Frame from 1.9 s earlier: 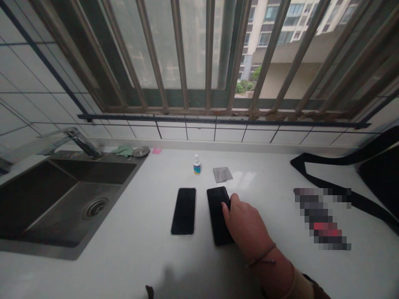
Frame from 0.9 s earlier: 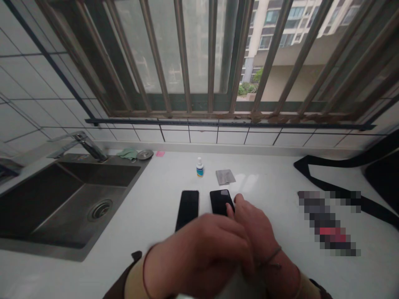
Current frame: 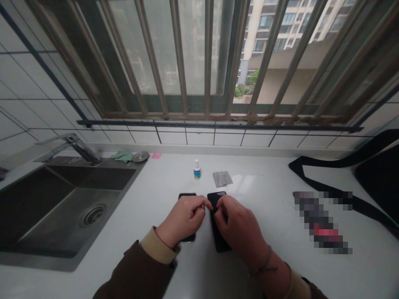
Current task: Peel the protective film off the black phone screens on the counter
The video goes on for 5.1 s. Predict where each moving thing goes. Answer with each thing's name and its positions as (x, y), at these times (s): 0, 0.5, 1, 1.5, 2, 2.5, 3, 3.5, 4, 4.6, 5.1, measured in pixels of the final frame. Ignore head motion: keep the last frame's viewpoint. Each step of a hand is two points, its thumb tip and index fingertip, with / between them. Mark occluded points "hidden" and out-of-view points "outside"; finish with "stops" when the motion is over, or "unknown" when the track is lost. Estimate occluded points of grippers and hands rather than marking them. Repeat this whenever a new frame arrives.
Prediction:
left hand: (200, 209)/(211, 212) (218, 212)/(217, 211) (220, 218)/(219, 210) (222, 219)/(219, 209) (223, 228)/(214, 210) (223, 233)/(212, 212) (222, 232)/(212, 211) (224, 231)/(209, 220) (223, 231)/(212, 211) stops
right hand: (223, 209)/(219, 210) (222, 208)/(220, 211) (223, 209)/(221, 211) (222, 209)/(222, 213) (220, 211)/(220, 216) stops

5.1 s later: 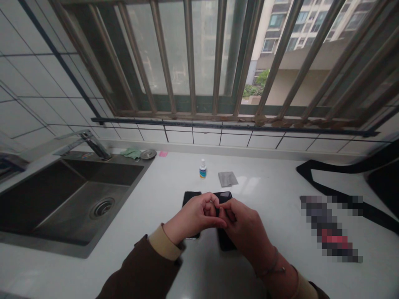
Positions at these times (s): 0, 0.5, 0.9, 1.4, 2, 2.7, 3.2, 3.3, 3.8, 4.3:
left hand: (229, 227)/(218, 211) (229, 228)/(218, 209) (228, 227)/(217, 210) (227, 226)/(218, 211) (229, 232)/(216, 214) (228, 234)/(221, 216) (225, 220)/(207, 218) (224, 220)/(208, 217) (217, 201)/(221, 203) (218, 202)/(222, 204)
right hand: (224, 211)/(223, 216) (223, 210)/(222, 214) (224, 211)/(223, 216) (224, 210)/(223, 216) (224, 211)/(217, 193) (223, 212)/(213, 202) (230, 212)/(222, 211) (229, 212)/(222, 211) (223, 207)/(215, 199) (225, 205)/(220, 200)

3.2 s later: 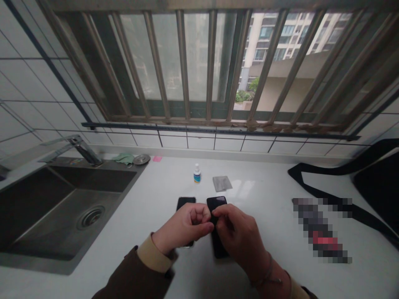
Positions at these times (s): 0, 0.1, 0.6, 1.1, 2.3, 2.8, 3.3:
left hand: (218, 227)/(201, 225) (218, 226)/(201, 224) (211, 207)/(215, 209) (211, 208)/(216, 210) (209, 209)/(214, 218) (212, 213)/(218, 218) (203, 197)/(195, 204)
right hand: (223, 218)/(215, 217) (223, 218)/(216, 218) (217, 213)/(209, 205) (219, 211)/(214, 206) (216, 218)/(217, 220) (219, 218)/(223, 224) (211, 230)/(221, 240)

